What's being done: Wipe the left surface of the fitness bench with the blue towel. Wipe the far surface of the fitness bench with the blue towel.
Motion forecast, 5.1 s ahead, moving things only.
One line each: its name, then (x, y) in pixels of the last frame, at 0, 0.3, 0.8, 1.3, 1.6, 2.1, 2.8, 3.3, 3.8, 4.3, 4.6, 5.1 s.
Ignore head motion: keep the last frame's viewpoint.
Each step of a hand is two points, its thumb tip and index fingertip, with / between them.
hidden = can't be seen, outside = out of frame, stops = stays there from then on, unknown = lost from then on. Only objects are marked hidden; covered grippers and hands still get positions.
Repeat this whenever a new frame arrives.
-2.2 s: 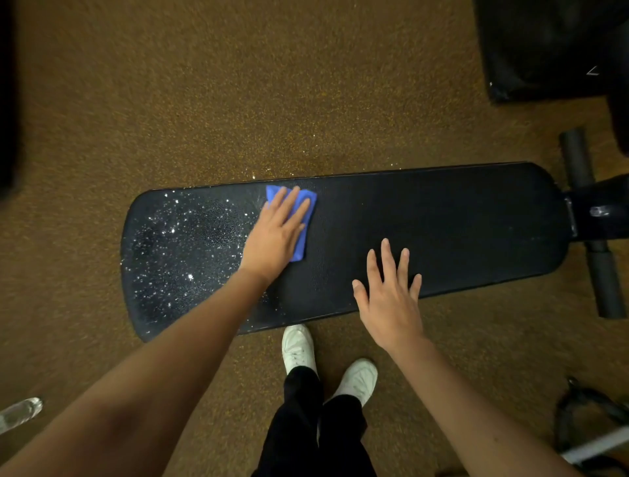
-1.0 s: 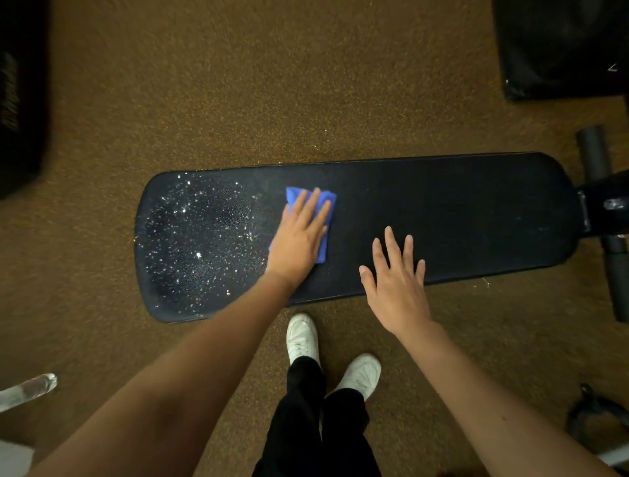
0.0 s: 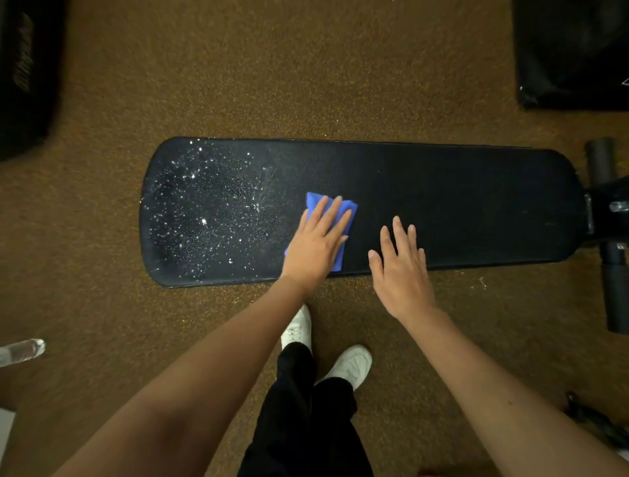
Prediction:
blue towel: (323, 231) (329, 259) (307, 213) (296, 182) (300, 189) (307, 181) (276, 165) (279, 171) (263, 168) (262, 158) (230, 151) (230, 153)
left hand: (343, 238)/(344, 216) (339, 273)/(350, 248) (319, 222)/(324, 200) (309, 186)/(312, 160) (312, 198)/(318, 174) (317, 190)/(326, 165) (207, 146)/(206, 133) (166, 159)/(160, 143) (160, 167)/(150, 152) (162, 173)/(152, 155) stops
right hand: (372, 251)/(384, 225) (372, 250)/(382, 225) (354, 249)/(364, 218) (341, 246)/(351, 218) (334, 243)/(348, 214) (325, 239)/(340, 212) (251, 184)/(262, 132) (267, 169)/(271, 136) (252, 162)/(257, 132) (248, 148)/(258, 122) (213, 133)/(230, 119) (214, 140)/(229, 118)

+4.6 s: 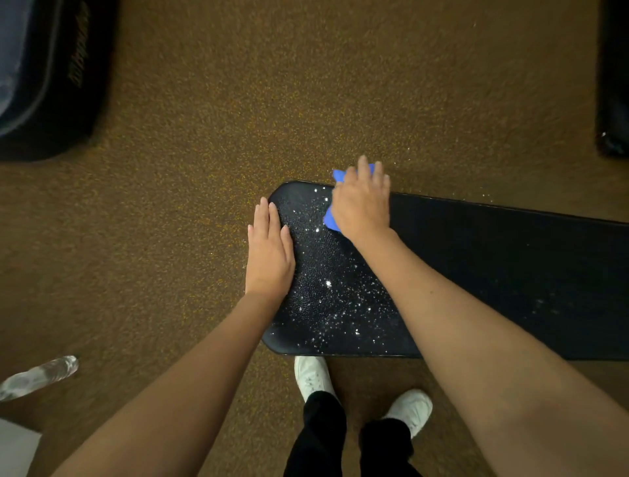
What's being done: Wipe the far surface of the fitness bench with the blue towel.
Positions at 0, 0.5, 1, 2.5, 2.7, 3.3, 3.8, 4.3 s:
blue towel: (352, 202) (355, 205) (323, 206) (293, 210) (281, 216) (379, 223) (416, 242) (422, 233)
left hand: (283, 226)/(270, 201) (282, 226)/(270, 201) (287, 235)/(270, 213) (265, 264)/(246, 241) (268, 265)/(249, 243) (291, 260)/(280, 229) (302, 262)/(289, 233) (312, 266)/(301, 235)
right hand: (341, 182)/(354, 164) (342, 191)/(356, 165) (314, 199)/(318, 165) (285, 209)/(272, 178) (273, 214)/(259, 184) (370, 213)/(380, 182) (410, 233)/(424, 202) (420, 224)/(430, 193)

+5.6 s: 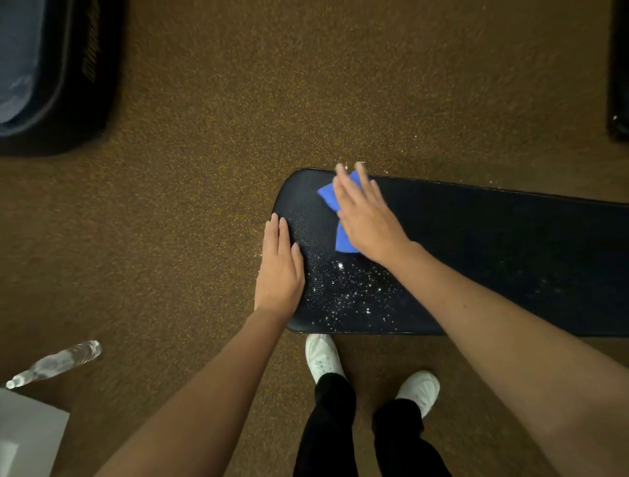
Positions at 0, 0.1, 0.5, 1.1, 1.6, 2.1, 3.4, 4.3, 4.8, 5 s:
blue towel: (350, 211) (359, 203) (308, 215) (304, 194) (298, 195) (289, 213) (277, 250) (296, 218) (281, 270) (279, 259)
left hand: (293, 242)/(280, 216) (293, 242)/(280, 215) (292, 227)/(278, 203) (325, 188)/(301, 176) (310, 182)/(293, 176) (294, 200)/(275, 200) (274, 235)/(259, 230) (308, 211)/(291, 189) (284, 260)/(263, 252) (276, 249)/(253, 241)
right hand: (343, 209)/(337, 174) (349, 196)/(352, 164) (303, 208)/(294, 176) (364, 210)/(361, 177) (360, 215)/(359, 179) stops

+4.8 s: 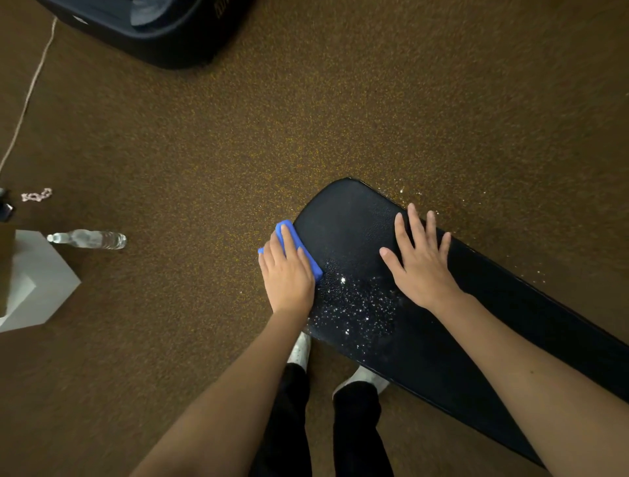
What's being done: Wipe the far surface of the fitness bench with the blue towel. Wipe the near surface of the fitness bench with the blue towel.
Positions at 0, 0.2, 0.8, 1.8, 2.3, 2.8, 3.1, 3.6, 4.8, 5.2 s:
blue towel: (290, 257) (293, 246) (288, 254) (336, 219) (339, 208) (318, 213) (296, 246) (300, 268) (301, 293) (321, 322)
left hand: (297, 249)/(283, 234) (294, 237)/(279, 219) (295, 247)/(279, 229) (351, 220)/(351, 190) (354, 209)/(360, 180) (328, 213)/(332, 188) (306, 250)/(311, 224) (311, 275)/(321, 246) (315, 295)/(305, 263) (315, 298)/(310, 264)
right hand: (383, 248)/(398, 213) (383, 248)/(399, 213) (384, 250)/(398, 215) (405, 284)/(433, 256) (401, 280)/(430, 254) (400, 280)/(430, 255) (403, 288)/(433, 266) (398, 306)/(427, 285) (410, 343)/(434, 313) (357, 336)/(383, 299)

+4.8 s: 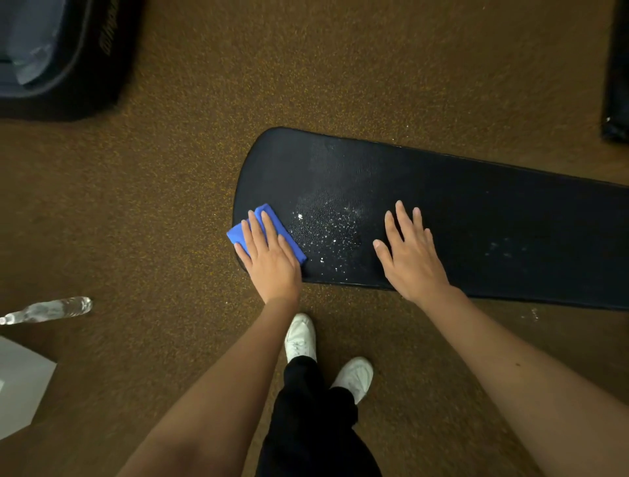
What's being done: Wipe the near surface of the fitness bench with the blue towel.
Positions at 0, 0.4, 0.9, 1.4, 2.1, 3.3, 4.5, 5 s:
blue towel: (266, 242) (291, 253) (299, 247) (326, 225) (368, 241) (363, 219) (388, 177) (382, 166)
left hand: (278, 236)/(261, 216) (275, 229)/(261, 205) (265, 190)/(266, 167) (267, 187)/(271, 165) (265, 192)/(268, 170) (270, 205)/(273, 182) (272, 196)/(274, 175) (285, 195)/(285, 176)
right hand: (377, 240)/(389, 209) (329, 253)/(338, 212) (292, 254)/(291, 223) (309, 237)/(302, 205) (353, 241)/(361, 208) (346, 217)/(348, 190) (373, 173)/(383, 144) (366, 164)/(374, 132)

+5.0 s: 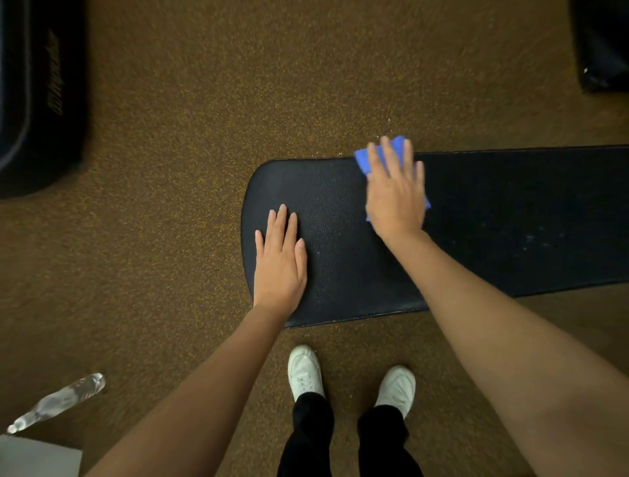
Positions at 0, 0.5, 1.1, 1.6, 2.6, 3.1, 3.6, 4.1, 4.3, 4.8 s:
blue towel: (392, 179) (411, 195) (420, 242) (409, 222) (423, 199) (408, 222) (428, 219) (467, 211) (463, 183) (453, 211)
left hand: (300, 238)/(291, 214) (315, 238)/(304, 213) (315, 241)/(303, 216) (311, 246)/(300, 220) (333, 237)/(323, 210) (448, 215)/(409, 190) (456, 221)/(447, 193) (493, 214)/(488, 185) (487, 178)/(481, 149) (481, 204)/(457, 181)
right hand: (374, 181)/(375, 145) (393, 198)/(396, 161) (397, 241)/(405, 206) (385, 223)/(388, 187) (403, 197)/(413, 159) (496, 255)/(503, 216) (522, 267)/(532, 233) (538, 274)/(551, 236) (550, 266)/(570, 229) (552, 265)/(575, 228)

